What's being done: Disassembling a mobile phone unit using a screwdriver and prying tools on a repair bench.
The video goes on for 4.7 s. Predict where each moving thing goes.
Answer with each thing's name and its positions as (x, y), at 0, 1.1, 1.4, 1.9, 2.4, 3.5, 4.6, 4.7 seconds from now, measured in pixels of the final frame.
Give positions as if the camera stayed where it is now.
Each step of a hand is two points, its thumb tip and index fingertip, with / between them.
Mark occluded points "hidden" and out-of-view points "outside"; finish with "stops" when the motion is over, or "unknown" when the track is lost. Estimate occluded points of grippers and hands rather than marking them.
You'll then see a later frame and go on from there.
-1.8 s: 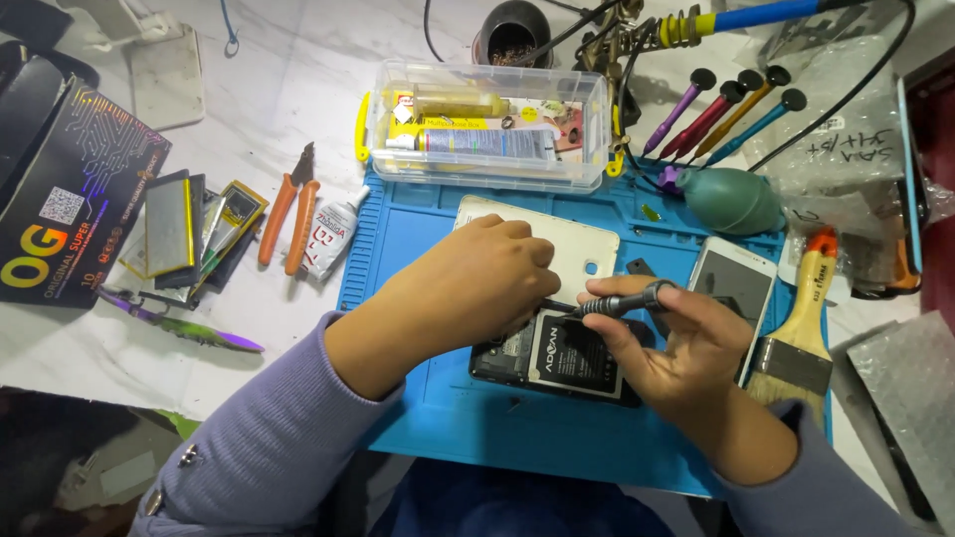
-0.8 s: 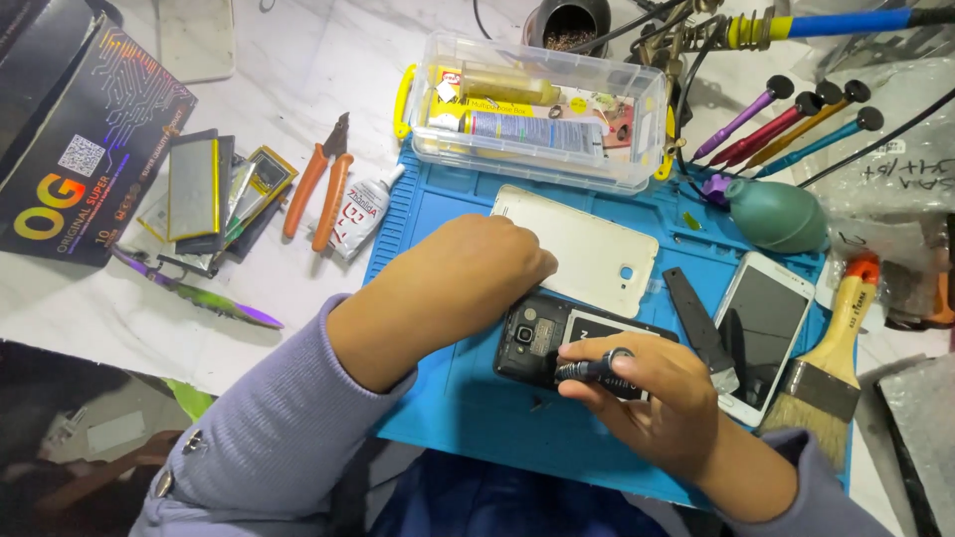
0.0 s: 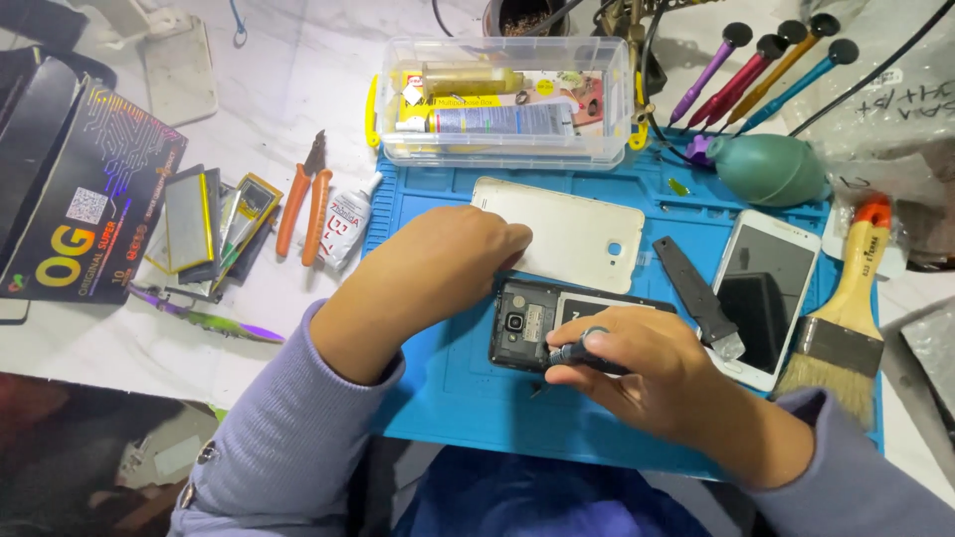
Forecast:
dark grey precision screwdriver: (579, 351) (554, 378) (540, 363) (532, 380) (536, 357) (543, 360) (551, 344) (557, 329)
left hand: (469, 261)/(485, 266) (523, 264)/(490, 276) (525, 262)/(490, 277) (527, 264)/(494, 275) (544, 269)/(507, 275) (541, 260)/(509, 271) (534, 262)/(509, 271) (533, 262)/(508, 272)
right hand: (555, 379)/(588, 335) (569, 395)/(546, 393) (545, 382)/(537, 369) (514, 403)/(519, 389) (542, 398)/(535, 355) (541, 397)/(543, 361) (539, 377)/(560, 308) (541, 367)/(563, 297)

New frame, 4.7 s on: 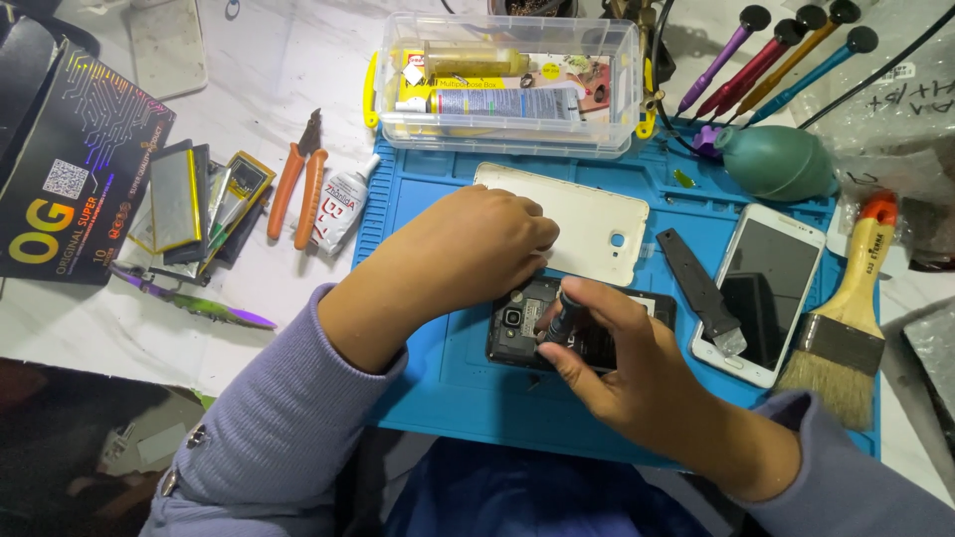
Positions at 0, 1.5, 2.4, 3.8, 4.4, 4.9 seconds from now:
dark grey precision screwdriver: (564, 319) (648, 279) (586, 265) (570, 259) (579, 255) (586, 250)
left hand: (538, 251)/(511, 261) (565, 314)/(546, 313) (525, 245)/(516, 239) (531, 231)/(537, 228) (531, 233)/(539, 240) (527, 245)/(538, 251)
right hand: (545, 359)/(572, 287) (604, 308)/(700, 254) (563, 288)/(621, 231) (552, 283)/(580, 224) (565, 282)/(599, 217) (562, 276)/(608, 207)

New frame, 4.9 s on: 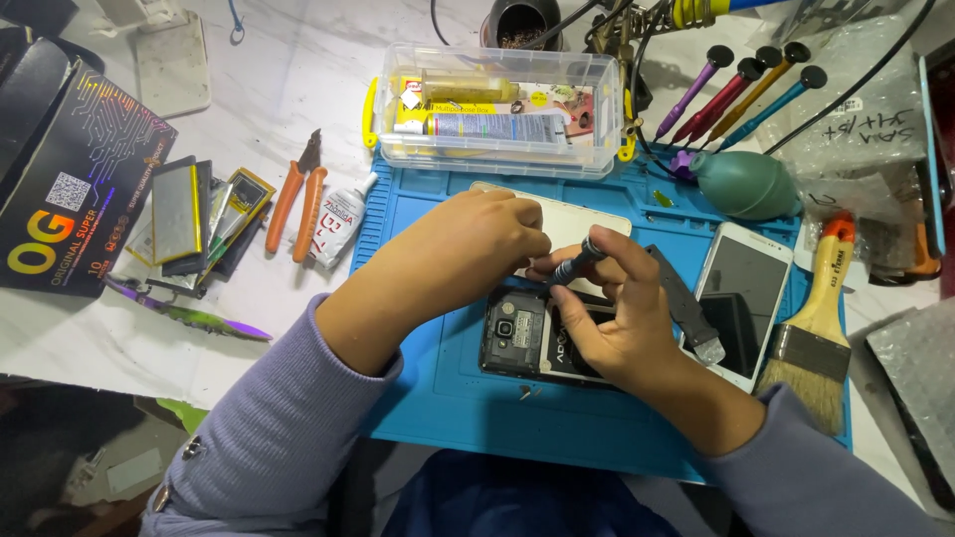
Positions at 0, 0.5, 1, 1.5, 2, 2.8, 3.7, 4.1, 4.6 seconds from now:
dark grey precision screwdriver: (575, 264) (601, 270) (603, 276) (520, 348) (492, 371) (475, 382) (474, 367) (477, 369) (490, 373)
left hand: (518, 261)/(529, 267) (535, 297)/(530, 288) (510, 228)/(524, 235) (490, 263)/(492, 274) (494, 266)/(493, 276) (497, 263)/(491, 275) (493, 265)/(489, 277) (493, 265)/(489, 277) (511, 276)/(496, 275)
right hand: (552, 289)/(594, 224) (566, 290)/(648, 230) (572, 298)/(659, 244) (513, 371)/(542, 326) (483, 387)/(500, 354) (487, 377)/(466, 374) (488, 383)/(477, 351) (469, 402)/(478, 364) (487, 399)/(484, 379)

